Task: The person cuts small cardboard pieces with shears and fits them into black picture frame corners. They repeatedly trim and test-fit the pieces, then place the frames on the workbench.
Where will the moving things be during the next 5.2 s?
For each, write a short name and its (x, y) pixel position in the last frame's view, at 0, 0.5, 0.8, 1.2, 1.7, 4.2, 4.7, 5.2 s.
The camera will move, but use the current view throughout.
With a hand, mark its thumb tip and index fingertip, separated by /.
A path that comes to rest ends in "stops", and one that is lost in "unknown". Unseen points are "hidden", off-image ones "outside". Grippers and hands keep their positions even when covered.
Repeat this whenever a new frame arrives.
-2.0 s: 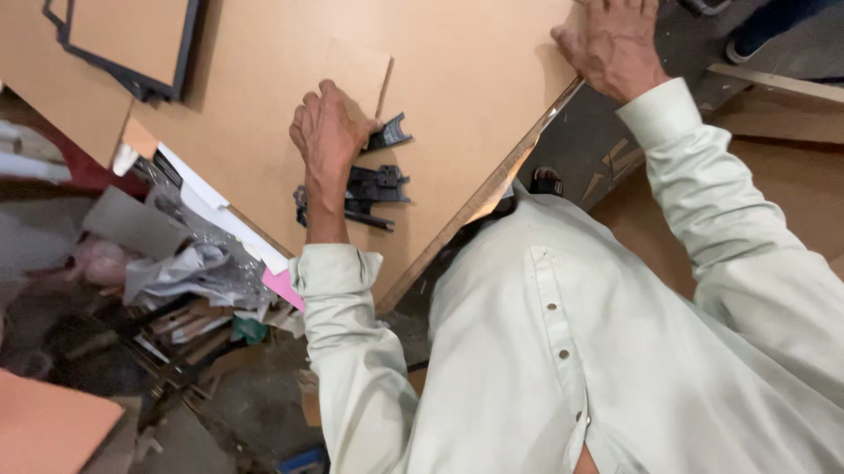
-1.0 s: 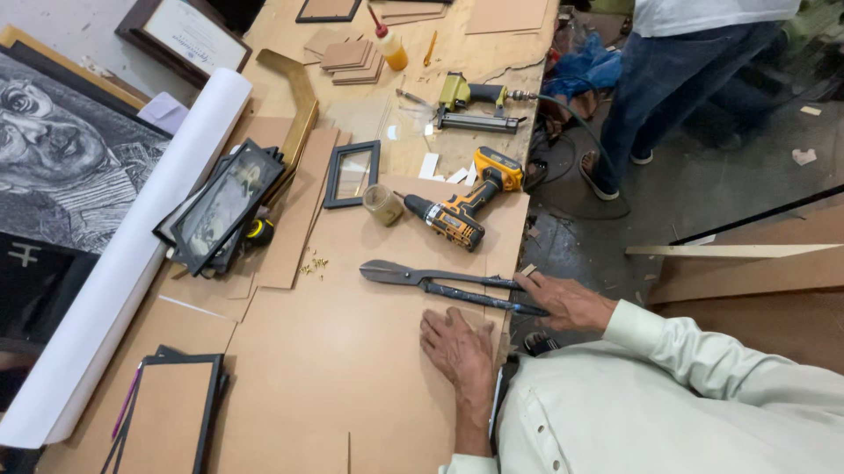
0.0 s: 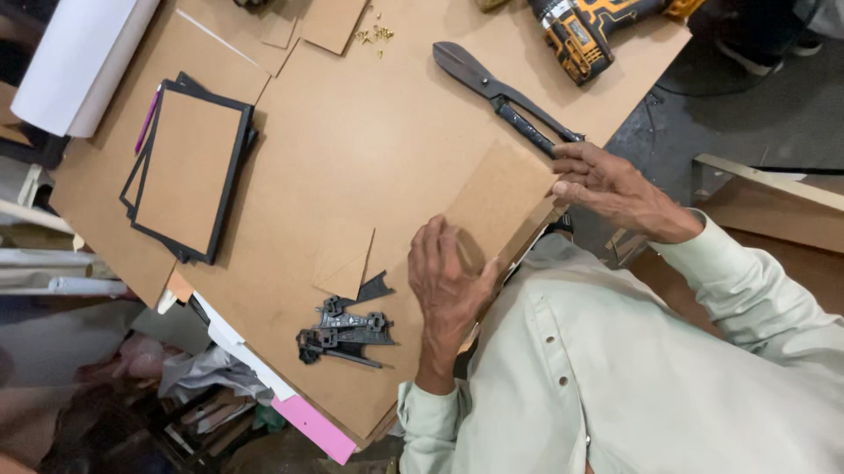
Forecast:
rectangular cardboard offcut: (498, 204) outside hidden hidden hidden hidden hidden hidden
brown backing board: (189, 169) (189, 169) (189, 169) (189, 169) hidden hidden hidden (296, 268)
thin black picture frame: (191, 171) (191, 171) (191, 171) (191, 171) hidden hidden hidden (322, 245)
left hand: (489, 263)/(452, 228) (480, 225)/(425, 194) (471, 237)/(426, 220) (470, 229)/(429, 213) (527, 266)/(502, 241) unknown
right hand: (566, 189)/(561, 155) outside unknown

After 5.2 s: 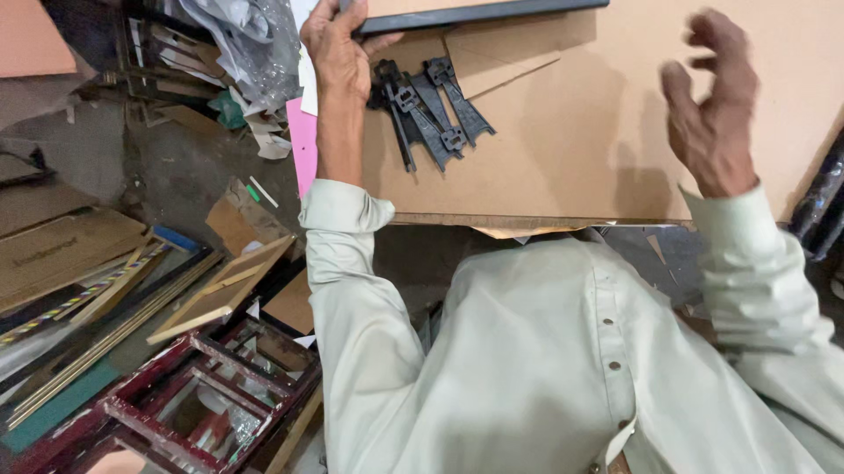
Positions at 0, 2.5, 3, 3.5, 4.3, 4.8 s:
small pencil-marked cardboard piece: (508, 61) (521, 27) hidden hidden hidden hidden
brown backing board: (442, 5) (673, 136) (673, 136) (673, 136) (657, 136) (618, 114)
thin black picture frame: (475, 13) outside hidden hidden hidden hidden
black plastic frame stand: (459, 99) (459, 99) (459, 99) (475, 116) (662, 111) (608, 93)
left hand: outside (499, 70)/outside unknown
right hand: (681, 66)/(702, 26) (720, 205)/(757, 183) (673, 234)/(684, 221) (566, 233)/(564, 210) (670, 189)/(722, 146) (702, 171)/(752, 134)

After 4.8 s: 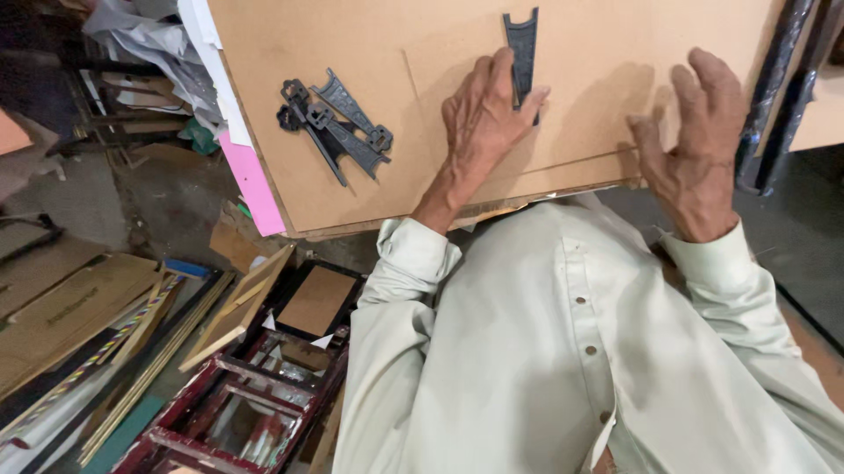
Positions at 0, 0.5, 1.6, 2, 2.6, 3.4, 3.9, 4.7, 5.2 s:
black plastic frame stand: (522, 59) (528, 56) (518, 55) (530, 57) (536, 54) (538, 31) (563, 15) (543, 42) (543, 42)
left hand: (541, 93)/(504, 57) outside outside unknown
right hand: (632, 122)/(671, 76) (515, 125)/(547, 49) (518, 105)/(536, 51) (515, 104)/(541, 60) (520, 106)/(542, 48) (525, 105)/(546, 42) (531, 96)/(548, 36) (558, 93)/(584, 42) (592, 142)/(655, 99)

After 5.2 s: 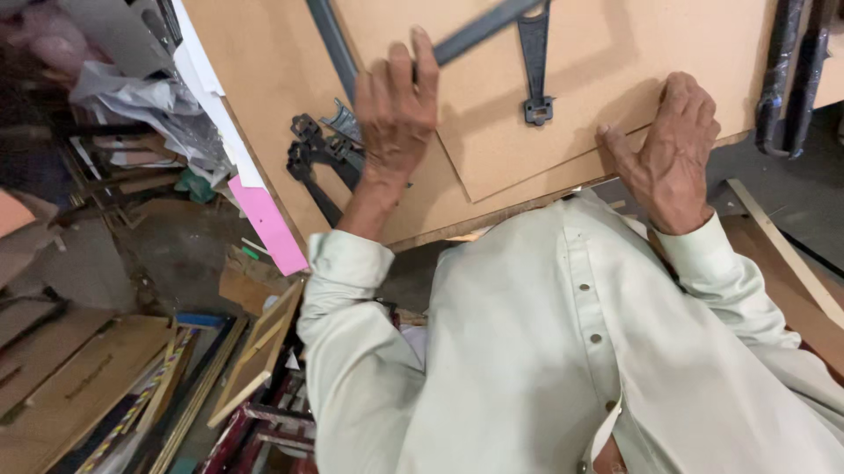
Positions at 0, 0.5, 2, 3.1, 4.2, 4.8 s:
brown backing board: (561, 79) (539, 96) (606, 25) (570, 12) stops
thin black picture frame: (415, 20) outside (594, 35) (578, 34) (554, 15) (554, 15)
black plastic frame stand: (535, 63) (535, 63) (535, 63) (535, 63) outside outside
left hand: (405, 59)/(412, 28) (453, 79)/(458, 51) (455, 73)/(451, 36) (466, 88)/(448, 55) (554, 11)/(543, 7) outside
right hand: (606, 137)/(665, 84) (638, 87)/(640, 64) (763, 26)/outside (711, 68)/(736, 3) (804, 93)/outside outside

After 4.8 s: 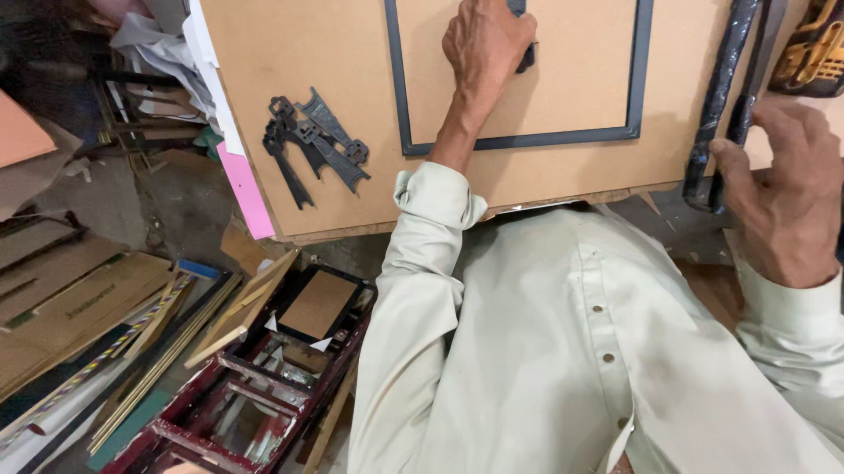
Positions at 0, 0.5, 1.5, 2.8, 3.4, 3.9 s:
black plastic frame stand: (522, 29) (513, 24) (518, 12) (516, 0) stops
left hand: (516, 20)/(501, 10) outside outside (496, 110)/(483, 78) (511, 126)/(500, 95) (509, 123)/(500, 93)
right hand: (723, 150)/(758, 118) (635, 196)/(662, 163) (588, 215)/(613, 185) (661, 97)/(615, 72) (635, 83)/(582, 72) (617, 79)/(564, 63)

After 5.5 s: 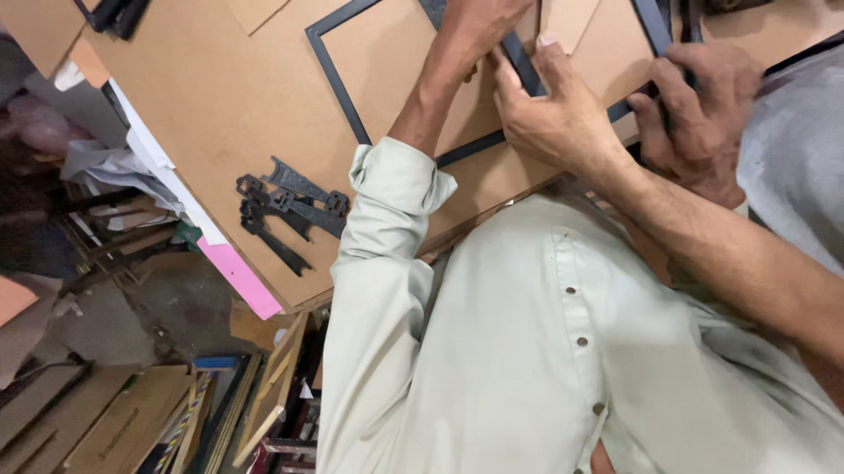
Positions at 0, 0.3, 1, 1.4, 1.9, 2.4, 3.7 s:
dark picture frame with cardboard stand: (587, 46) (579, 55) (570, 97) stops
right hand: (558, 47)/(499, 32) (541, 92)/(566, 28) (549, 140)/(571, 90) (551, 135)/(571, 83) (556, 133)/(574, 80) (557, 133)/(573, 84) (565, 102)/(581, 72)

